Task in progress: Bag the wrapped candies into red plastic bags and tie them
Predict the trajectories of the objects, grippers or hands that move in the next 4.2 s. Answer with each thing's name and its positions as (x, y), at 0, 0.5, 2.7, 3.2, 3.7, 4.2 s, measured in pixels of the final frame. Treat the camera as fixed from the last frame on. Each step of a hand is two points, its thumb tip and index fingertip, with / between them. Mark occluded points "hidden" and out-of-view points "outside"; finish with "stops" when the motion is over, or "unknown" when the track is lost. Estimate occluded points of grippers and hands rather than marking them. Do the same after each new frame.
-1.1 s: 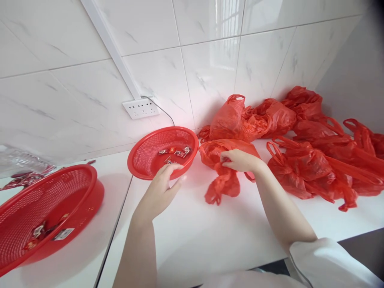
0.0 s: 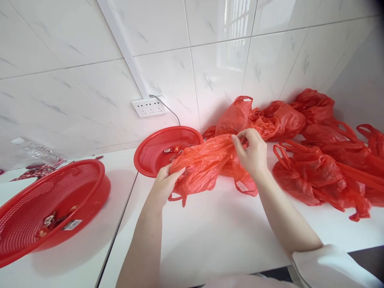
red plastic bag: (201, 166) (191, 166) (180, 172) (195, 160) (194, 162) (200, 221)
left hand: (188, 167)/(187, 170) (167, 166)/(166, 176) unknown
right hand: (232, 140)/(235, 146) (225, 161)/(222, 158) (212, 188)/(201, 180) (213, 169)/(207, 157) (194, 185)/(188, 185) (204, 212)/(206, 218)

